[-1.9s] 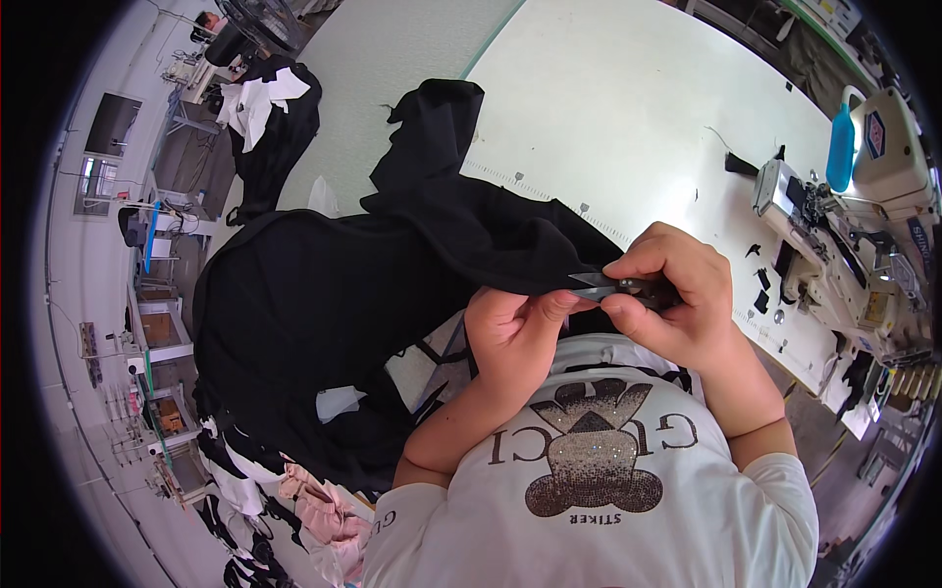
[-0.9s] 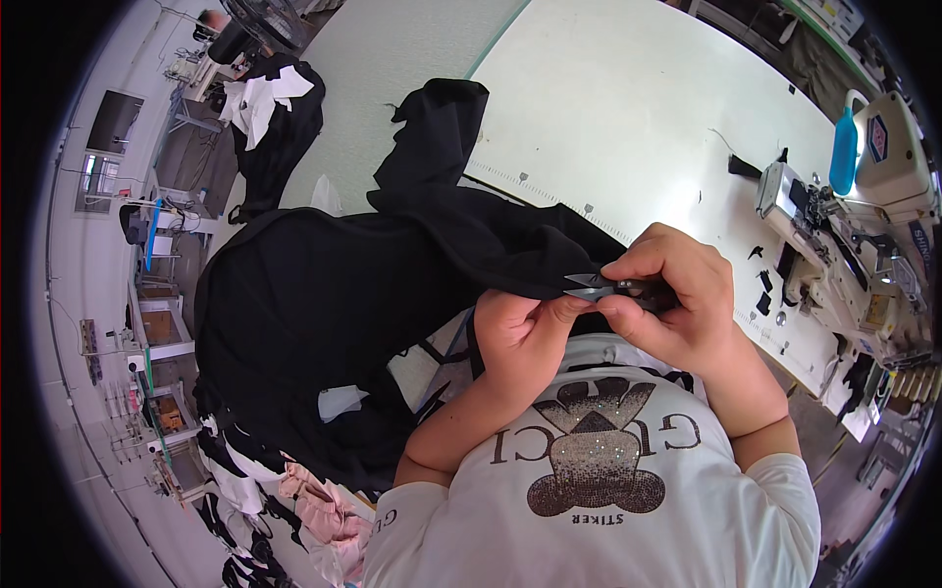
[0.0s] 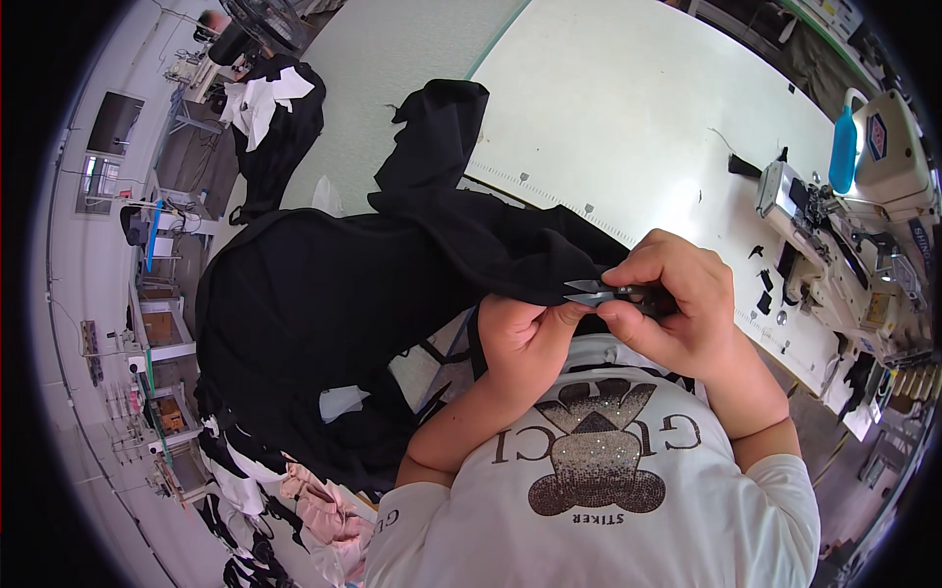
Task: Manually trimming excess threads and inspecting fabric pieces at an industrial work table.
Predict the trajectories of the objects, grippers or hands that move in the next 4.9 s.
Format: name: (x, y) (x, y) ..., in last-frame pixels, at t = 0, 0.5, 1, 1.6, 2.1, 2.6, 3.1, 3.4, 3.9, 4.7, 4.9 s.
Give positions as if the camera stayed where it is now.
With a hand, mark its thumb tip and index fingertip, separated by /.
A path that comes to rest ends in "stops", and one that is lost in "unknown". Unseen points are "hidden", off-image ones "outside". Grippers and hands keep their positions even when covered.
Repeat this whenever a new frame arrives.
black thread snips: (615, 294) (642, 248) (646, 272) (621, 286) (614, 286) (618, 285) (623, 285) (622, 284) (623, 286) (663, 193) (651, 217)
black fabric piece: (515, 253) (529, 250) (524, 250) (516, 252) (517, 251) (518, 250) (518, 252) (520, 252) (520, 253) (564, 224) (544, 226)
left hand: (602, 295)/(591, 287) (563, 284)/(593, 271) (565, 281)/(595, 274) (576, 288)/(590, 278) (577, 288)/(585, 290) (579, 288)/(585, 300) (577, 286)/(592, 277) (583, 291)/(594, 280) (585, 291)/(598, 282) (562, 234)/(578, 234) (577, 243)/(584, 257)
right hand: (602, 307)/(621, 278) (645, 255)/(641, 237) (639, 276)/(640, 259) (608, 303)/(622, 270) (600, 301)/(619, 271) (605, 301)/(622, 272) (612, 292)/(627, 276) (609, 297)/(626, 274) (613, 293)/(627, 278) (649, 205)/(625, 210) (626, 224)/(615, 216)

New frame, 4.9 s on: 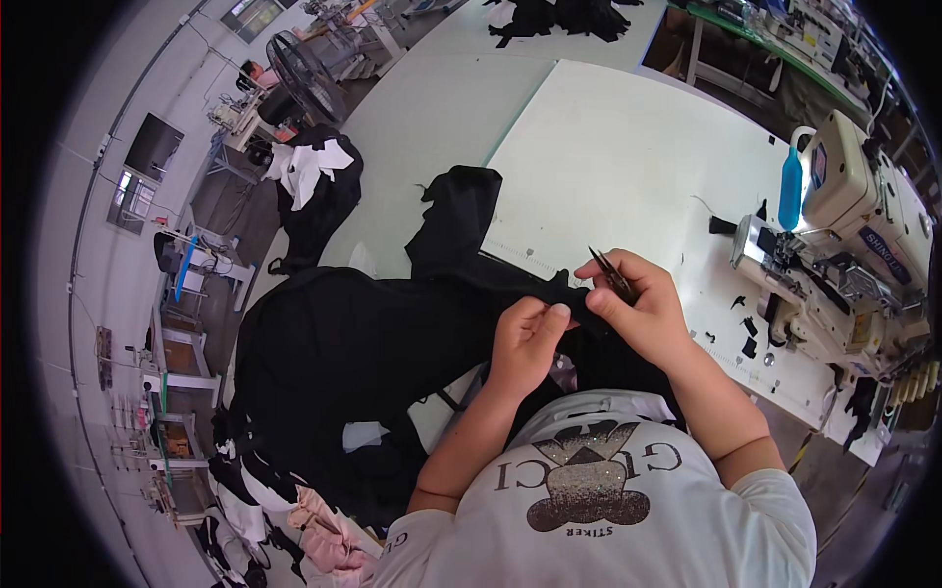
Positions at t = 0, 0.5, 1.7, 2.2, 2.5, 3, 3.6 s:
black thread snips: (614, 278) (654, 232) (489, 433) (467, 290) (468, 295) (457, 300) (450, 340)
black fabric piece: (537, 291) (550, 320) (322, 523) (307, 349) (306, 351) (289, 374) (289, 383)
left hand: (561, 303)/(568, 314) (539, 324)/(555, 321) (303, 570)/(272, 531) (252, 356)/(239, 352) (284, 399)/(279, 395) (448, 338)/(435, 330) (461, 346)/(424, 318)
right hand: (592, 284)/(588, 280) (628, 232)/(620, 226) (478, 434)/(463, 428) (451, 306)/(453, 302) (455, 310)/(457, 309) (445, 316)/(452, 314) (447, 330)/(451, 324)

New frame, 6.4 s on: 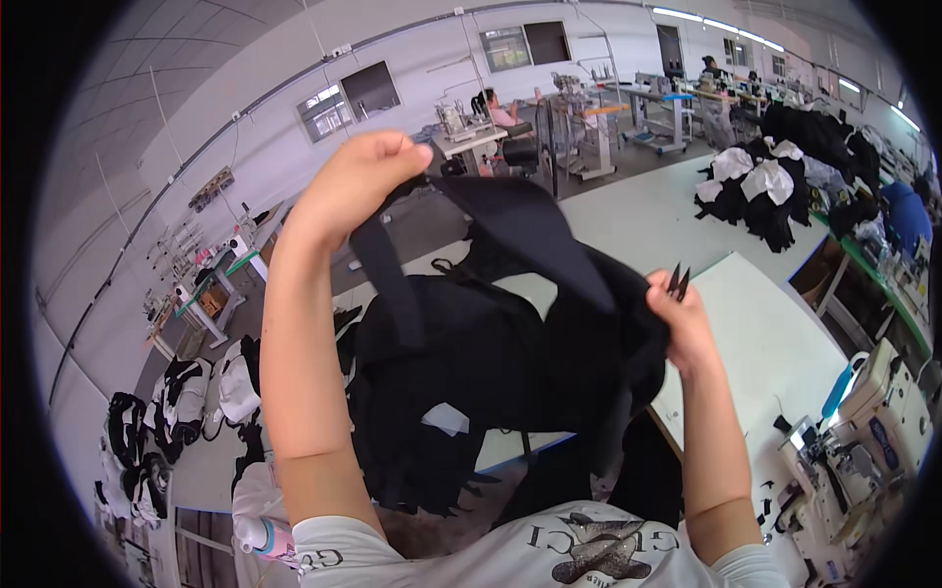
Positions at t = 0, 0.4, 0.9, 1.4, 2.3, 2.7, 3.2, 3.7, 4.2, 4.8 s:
black thread snips: (677, 285) (687, 265) (638, 273) (682, 307) (621, 333) (573, 335) (578, 351) (581, 363) (584, 372) (608, 368)
black fabric piece: (567, 294) (542, 348) (616, 367) (563, 376) (477, 382) (441, 373) (440, 415) (339, 480) (469, 361) (479, 353)
left hand: (426, 153)/(409, 179) (412, 251)/(407, 268) (573, 328)/(561, 287) (516, 302)/(509, 301) (374, 287)/(370, 284) (337, 273)/(329, 261) (471, 376)/(461, 364) (416, 467)/(400, 451) (420, 319)/(416, 295) (436, 326)/(434, 317)
right hand: (647, 288)/(644, 291) (667, 275)/(665, 287) (624, 298)/(610, 300) (668, 354)/(664, 335) (600, 375)/(614, 362) (550, 362)/(557, 355) (536, 400)/(532, 387) (547, 449)/(538, 438) (569, 382)/(570, 375) (589, 375)/(594, 383)

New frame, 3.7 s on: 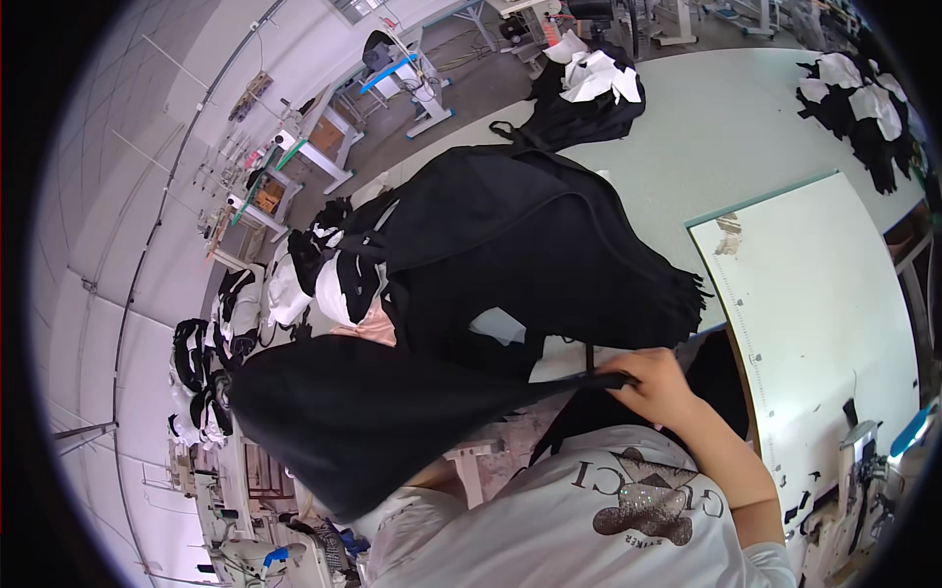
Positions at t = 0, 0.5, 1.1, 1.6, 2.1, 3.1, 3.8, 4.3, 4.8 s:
black thread snips: (671, 285) (672, 292) (702, 293) (677, 332) (643, 319) (656, 325) (818, 343) stops
black fabric piece: (375, 404) (531, 250) (543, 241) (518, 232) (518, 232) (518, 232) (518, 232) (518, 232) (514, 242)
black fabric strap: hidden hidden hidden (649, 316) (639, 319) (646, 330) (634, 352) (356, 241) (360, 246)
left hand: (459, 392)/(441, 372) (468, 204)/(462, 173) (486, 215)/(485, 201) (643, 308)/(638, 291) (629, 329)/(635, 286) (640, 343)/(635, 286) (607, 360)/(620, 335) (396, 274)/(374, 241) (464, 270)/(442, 232)
right hand: (612, 389)/(604, 374) (650, 296)/(653, 286) (675, 290)/(679, 301) (656, 332)/(660, 321) (646, 314)/(647, 322) (649, 332)/(649, 334) (832, 350)/(845, 331) (805, 301)/(814, 276) (484, 218)/(475, 183)

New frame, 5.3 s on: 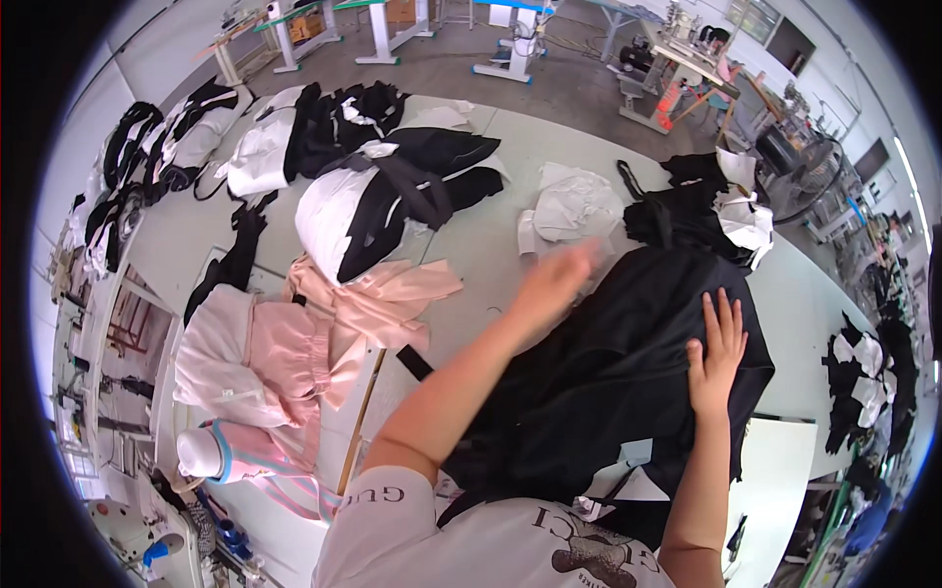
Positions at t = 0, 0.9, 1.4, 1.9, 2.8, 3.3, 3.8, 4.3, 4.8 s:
black fabric piece: (648, 353) (653, 379) stops
stack of black fabric pieces: (603, 397) (604, 440) stops
large white paper sheet: (571, 210) (583, 184) (669, 258) (700, 282) (665, 262) stops
crumpled white paper piece: hidden hidden hidden (587, 271) (756, 419) (787, 463) (800, 486) (756, 472) (767, 486)
torn white paper piece: hidden hidden hidden hidden (592, 427) (645, 518) (603, 498) (596, 499) (693, 548)
left hand: (584, 265)/(593, 242) (494, 200)/(516, 182) (549, 292)/(563, 270) (545, 272)/(548, 260) (620, 459)/(637, 411) (711, 508)/(750, 441) (587, 531)/(603, 523) (578, 499)/(584, 486) (670, 534)/(677, 530)
right hand: (686, 336)/(706, 297) (711, 283)/(724, 231) (770, 316)/(755, 292) (775, 337)/(781, 324) (792, 451)/(784, 424) (812, 461)/(802, 443) (799, 470)/(799, 473) (781, 487)/(778, 467) (775, 507)/(775, 479)

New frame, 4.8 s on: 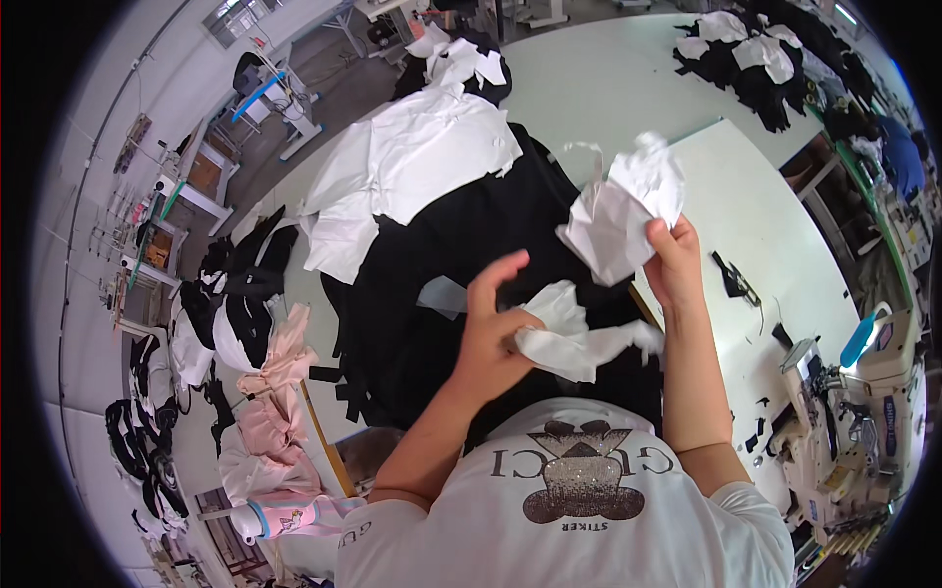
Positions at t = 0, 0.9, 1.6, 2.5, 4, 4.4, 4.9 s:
crumpled white paper piece: (626, 210) (590, 289) (548, 288) (493, 289) (572, 259) (276, 213) (444, 113)
torn white paper piece: (574, 338) (478, 264) hidden hidden (501, 358) (350, 320) (420, 213)
left hand: (547, 343)/(543, 332) (478, 253)/(501, 257) (483, 256)/(492, 254) (417, 266)/(439, 245) (440, 344)/(432, 324) (278, 289)/(255, 268) (425, 166)/(422, 136)
right hand: (657, 218)/(640, 196) (632, 269)/(633, 249) (585, 284)/(579, 281) (540, 360)/(552, 262) (601, 330)/(595, 306) (383, 227)/(337, 215) (460, 157)/(453, 125)

